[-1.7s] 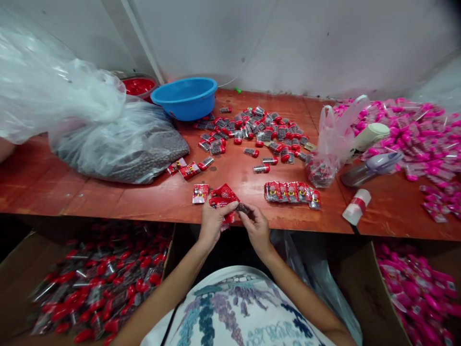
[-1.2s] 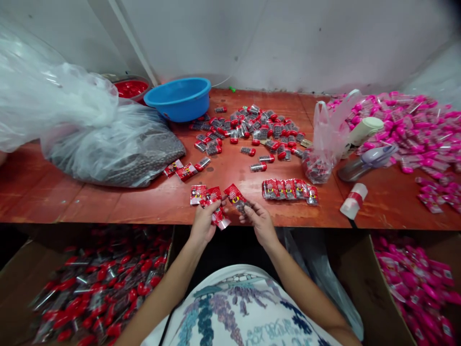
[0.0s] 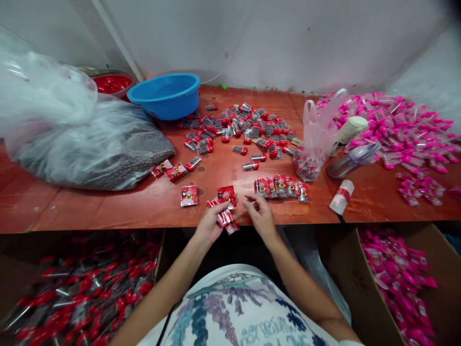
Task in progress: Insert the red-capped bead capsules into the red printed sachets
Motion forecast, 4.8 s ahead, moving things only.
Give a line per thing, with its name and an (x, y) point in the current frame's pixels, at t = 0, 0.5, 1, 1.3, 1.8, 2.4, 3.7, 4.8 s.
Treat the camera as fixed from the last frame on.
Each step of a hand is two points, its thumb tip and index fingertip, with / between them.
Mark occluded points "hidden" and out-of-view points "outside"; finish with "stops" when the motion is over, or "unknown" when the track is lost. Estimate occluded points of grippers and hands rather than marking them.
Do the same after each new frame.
bunch of red printed sachets: (224, 212) (211, 203) (203, 201) (199, 203) (203, 205) (205, 207) (207, 207) (215, 213)
red-capped bead capsule: (251, 166) (251, 166) (243, 172) (238, 175) (236, 175) (231, 205) (241, 204) (245, 204)
left hand: (231, 204)/(230, 197) (220, 200)/(218, 197) (207, 197)/(205, 198) (206, 198)/(204, 199) (209, 202)/(206, 202) (212, 202)/(212, 200) (218, 204)/(214, 203) (225, 207)/(218, 210)
right hand: (249, 201)/(248, 195) (231, 199)/(225, 186) (237, 170)/(244, 167) (229, 183)/(232, 182) (230, 183)/(232, 178) (229, 211)/(230, 197) (235, 212)/(242, 194) (233, 205)/(241, 199)

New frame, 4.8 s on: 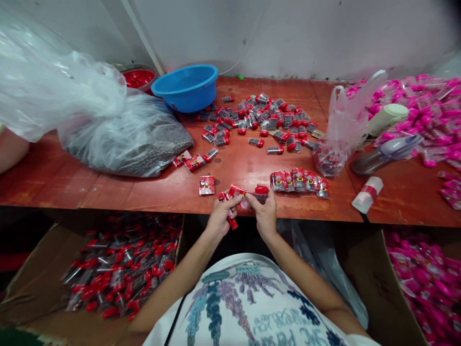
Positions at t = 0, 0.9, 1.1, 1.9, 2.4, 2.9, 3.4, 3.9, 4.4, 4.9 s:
bunch of red printed sachets: (233, 201) (228, 201) (228, 201) (227, 204) (228, 203) (229, 204) (229, 202) (233, 199) (232, 196) (234, 189)
red-capped bead capsule: (261, 194) (253, 200) (251, 200) (252, 199) (253, 201) (251, 198) (253, 200) (269, 185) hidden hidden
red printed sachet: (239, 194) (236, 193) (237, 192) (238, 191) (236, 188) (239, 189) (241, 192) (265, 182) stops
left hand: (242, 195)/(235, 199) (237, 190)/(233, 191) (237, 190)/(232, 192) (240, 192)/(234, 195) (244, 195)/(236, 198) (246, 198)/(239, 195) (250, 197)/(244, 194) (242, 191)/(240, 184) (237, 188)/(237, 183) (238, 189)/(237, 187)
right hand: (250, 194)/(257, 189) (251, 208)/(252, 192) (252, 206)/(251, 190) (252, 207)/(254, 194) (248, 207)/(252, 197) (250, 204)/(255, 196) (249, 207)/(255, 184) (267, 193)/(269, 182) (249, 205)/(243, 195) (244, 189)/(244, 192)

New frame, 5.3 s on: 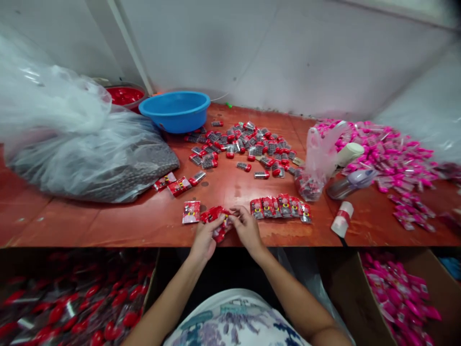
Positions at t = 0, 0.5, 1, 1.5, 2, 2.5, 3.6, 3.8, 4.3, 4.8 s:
bunch of red printed sachets: (216, 221) (209, 216) (201, 222) (210, 223) (209, 222) (210, 222) (207, 220) (208, 223) stops
red-capped bead capsule: (261, 175) (248, 192) (228, 216) (233, 218) (232, 220) (233, 220) (231, 219) (232, 221) (232, 222) (235, 221)
left hand: (227, 216)/(222, 212) (215, 212)/(210, 208) (206, 209)/(203, 208) (215, 211)/(211, 211) (216, 211)/(211, 211) (218, 212)/(212, 212) (227, 224)/(218, 207) (228, 224)/(220, 208) (226, 223)/(218, 206) (229, 221)/(222, 214)
right hand: (231, 217)/(229, 211) (247, 178)/(255, 172) (228, 216)/(233, 199) (236, 219)/(241, 205) (234, 222)/(238, 210) (236, 221)/(240, 208) (232, 228)/(238, 213) (232, 228)/(238, 214) (236, 228)/(233, 219) (237, 228)/(239, 218)

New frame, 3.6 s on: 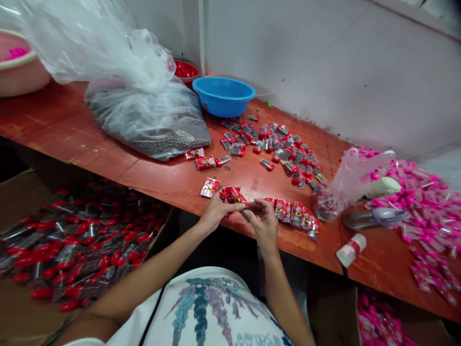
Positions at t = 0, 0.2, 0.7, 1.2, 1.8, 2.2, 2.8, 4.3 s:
bunch of red printed sachets: (227, 196) (227, 199) (228, 197) (231, 199) (238, 206) (238, 203) (225, 191) (228, 203)
red-capped bead capsule: (247, 204) (249, 206) (251, 206) (257, 207) (262, 211) hidden hidden hidden
red printed sachet: (237, 196) (238, 197) (237, 195) (241, 197) (249, 203) (263, 202) stops
red-capped bead capsule: (267, 164) (267, 164) (267, 164) (267, 164) (267, 164) (267, 164) (266, 164) (247, 207)
left hand: (244, 206)/(239, 190) (245, 206)/(241, 191) (244, 204)/(239, 188) (247, 204)/(241, 197) (253, 208)/(247, 205) (246, 202)/(243, 199) (235, 190)/(231, 186) (239, 196)/(233, 193)
right hand: (247, 211)/(255, 201) (248, 211)/(256, 202) (250, 213)/(248, 205) (251, 213)/(255, 206) (252, 216)/(252, 209) (258, 211)/(263, 201) (260, 169)/(258, 164) (246, 212)/(251, 199)

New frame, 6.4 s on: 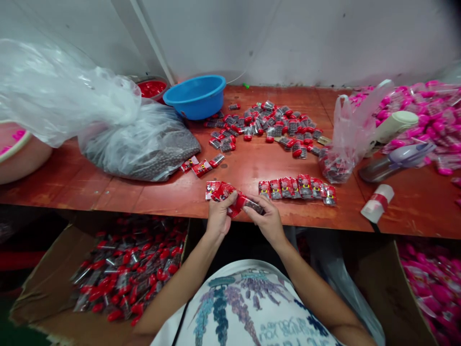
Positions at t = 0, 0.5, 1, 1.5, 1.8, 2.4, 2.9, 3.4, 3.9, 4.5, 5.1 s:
bunch of red printed sachets: (225, 197) (225, 198) (226, 201) (226, 203) (227, 204) (228, 207) (231, 209) (229, 211) (230, 212) (231, 214) (230, 210)
left hand: (237, 194)/(230, 192) (239, 195)/(232, 195) (243, 201)/(237, 194) (243, 204)/(237, 194) (243, 202)/(236, 197) (241, 202)/(235, 195) (243, 204)/(237, 197) (240, 203)/(234, 197) (239, 201)/(230, 190) (243, 203)/(230, 190) (240, 197)/(233, 191)

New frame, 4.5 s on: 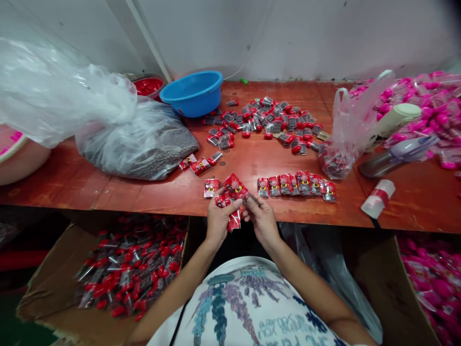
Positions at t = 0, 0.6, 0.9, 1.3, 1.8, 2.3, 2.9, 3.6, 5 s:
bunch of red printed sachets: (228, 211) (227, 208) (226, 207) (227, 211) (227, 216) (229, 216) (228, 216) (228, 215) (235, 203)
red printed sachet: (235, 187) (233, 187) (231, 187) (231, 189) (231, 193) (230, 195) (229, 193) (232, 197) hidden
left hand: (240, 201)/(228, 188) (237, 195)/(231, 189) (235, 193)/(226, 188) (234, 198)/(227, 191) (240, 203)/(233, 196) (241, 203)/(235, 200) (240, 203)/(230, 189) (244, 205)/(236, 188) (240, 195)/(237, 180)

